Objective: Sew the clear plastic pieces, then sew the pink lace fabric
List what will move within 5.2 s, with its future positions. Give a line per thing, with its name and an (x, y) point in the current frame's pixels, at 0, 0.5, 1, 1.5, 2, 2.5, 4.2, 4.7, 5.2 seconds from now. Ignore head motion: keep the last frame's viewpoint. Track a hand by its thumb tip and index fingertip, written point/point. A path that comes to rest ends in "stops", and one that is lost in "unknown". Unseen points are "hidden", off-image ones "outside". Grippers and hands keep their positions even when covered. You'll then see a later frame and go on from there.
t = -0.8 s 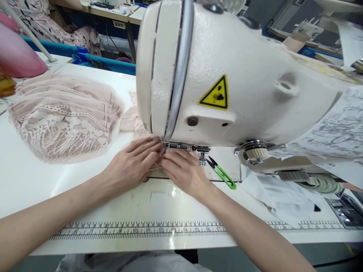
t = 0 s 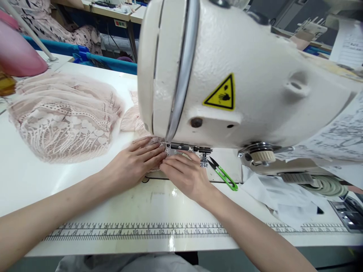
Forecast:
pink lace fabric piece: (154, 145) (152, 142) (155, 143) (153, 142) (152, 140) (149, 139) hidden (144, 126) (144, 126)
pink lace fabric piece: (64, 121) (64, 121) (64, 121) (64, 121) (64, 121) (64, 121) (64, 121) (44, 122) (66, 199)
left hand: (152, 162)/(167, 155) (158, 162)/(169, 152) (158, 161)/(168, 152) (154, 162)/(166, 156) (154, 160)/(163, 151) (156, 162)/(163, 149) unknown
right hand: (170, 164)/(163, 168) (174, 161)/(165, 165) (175, 158)/(170, 161) (167, 167)/(164, 160) (165, 167)/(163, 157) (165, 163)/(164, 152) (173, 157)/(173, 148) stops

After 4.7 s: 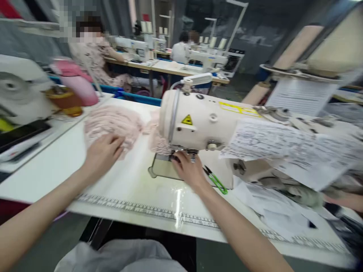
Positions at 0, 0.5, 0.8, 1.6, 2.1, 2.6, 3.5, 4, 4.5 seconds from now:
pink lace fabric piece: (111, 130) (123, 161) (158, 180) (153, 160) (153, 160) (153, 161) (134, 156) (139, 164) (154, 153)
left hand: (123, 146)/(125, 140) (126, 153)/(136, 158) (165, 182)/(169, 177) (164, 166)/(171, 158) (164, 166)/(172, 158) (165, 165)/(172, 157) (144, 161)/(147, 160) (153, 154)/(157, 153) (162, 171)/(165, 164)
right hand: (173, 159)/(173, 154) (173, 159)/(173, 155) (178, 162)/(169, 158) (178, 162)/(171, 163) stops

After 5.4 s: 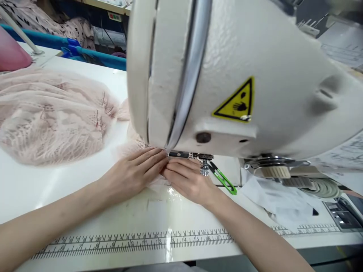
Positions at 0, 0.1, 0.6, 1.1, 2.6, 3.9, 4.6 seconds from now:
pink lace fabric piece: (145, 159) (143, 157) (141, 157) (142, 157) (144, 154) (141, 151) (144, 153)
left hand: (156, 169)/(165, 162) (155, 170)/(168, 160) (144, 168)/(166, 160) (139, 165)/(165, 157) (153, 168)/(167, 159) (150, 169)/(159, 158) (155, 170)/(162, 158)
right hand: (168, 172)/(163, 175) (168, 172)/(162, 174) (163, 172)/(159, 175) (160, 170)/(157, 171) (176, 163)/(167, 161) (167, 166)/(162, 169) (172, 164)/(167, 163)

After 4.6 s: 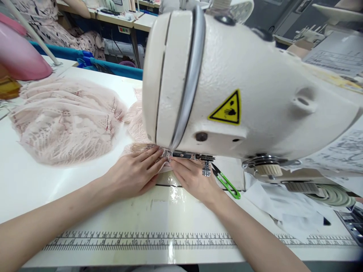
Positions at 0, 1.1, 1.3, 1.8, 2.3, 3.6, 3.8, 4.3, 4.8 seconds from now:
pink lace fabric piece: (149, 155) (148, 151) (153, 158) (156, 160) (153, 163) (150, 165) (151, 164) (150, 164) (153, 162)
left hand: (159, 171)/(166, 160) (157, 164)/(162, 162) (156, 166)/(161, 160) (158, 178)/(158, 176) (154, 181)/(149, 186) (152, 180)/(169, 160) (152, 179)/(168, 159) (155, 180)/(168, 158) (153, 177)/(170, 160)
right hand: (175, 166)/(170, 165) (173, 166)/(165, 166) (168, 170)/(167, 172) (167, 180)/(167, 183) (162, 190)/(163, 191) (156, 188)/(157, 191) (157, 186)/(157, 190) (170, 178)/(164, 184) (174, 173)/(170, 178)

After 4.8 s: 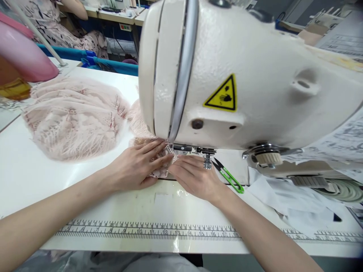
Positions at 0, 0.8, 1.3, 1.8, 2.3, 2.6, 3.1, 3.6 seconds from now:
pink lace fabric piece: (156, 157) (147, 148) (146, 145) (148, 145) (147, 143) (146, 143) (146, 142) (147, 140)
left hand: (156, 172)/(172, 155) (160, 168)/(167, 163) (159, 162)/(162, 161) (159, 162)/(168, 154) (161, 162)/(169, 152) (161, 161)/(170, 153) (161, 161)/(167, 150) (162, 160)/(166, 150)
right hand: (177, 168)/(173, 172) (173, 168)/(167, 170) (171, 165)/(166, 167) (176, 161)/(170, 161) (176, 156)/(171, 157) (176, 155)/(171, 156) (171, 164)/(168, 156) (169, 163)/(168, 151)

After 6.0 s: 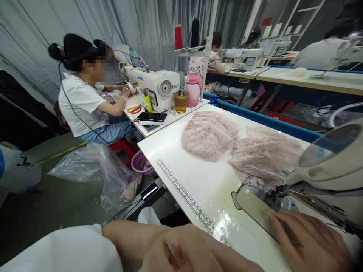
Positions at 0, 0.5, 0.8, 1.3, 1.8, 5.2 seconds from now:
pink lace fabric piece: (264, 162) (268, 160) (270, 159) (273, 159) (273, 159) hidden
right hand: (269, 220)/(268, 216) (280, 214)/(276, 218) (283, 213)/(277, 216) (284, 213)/(277, 219) (290, 225)/(270, 215) unknown

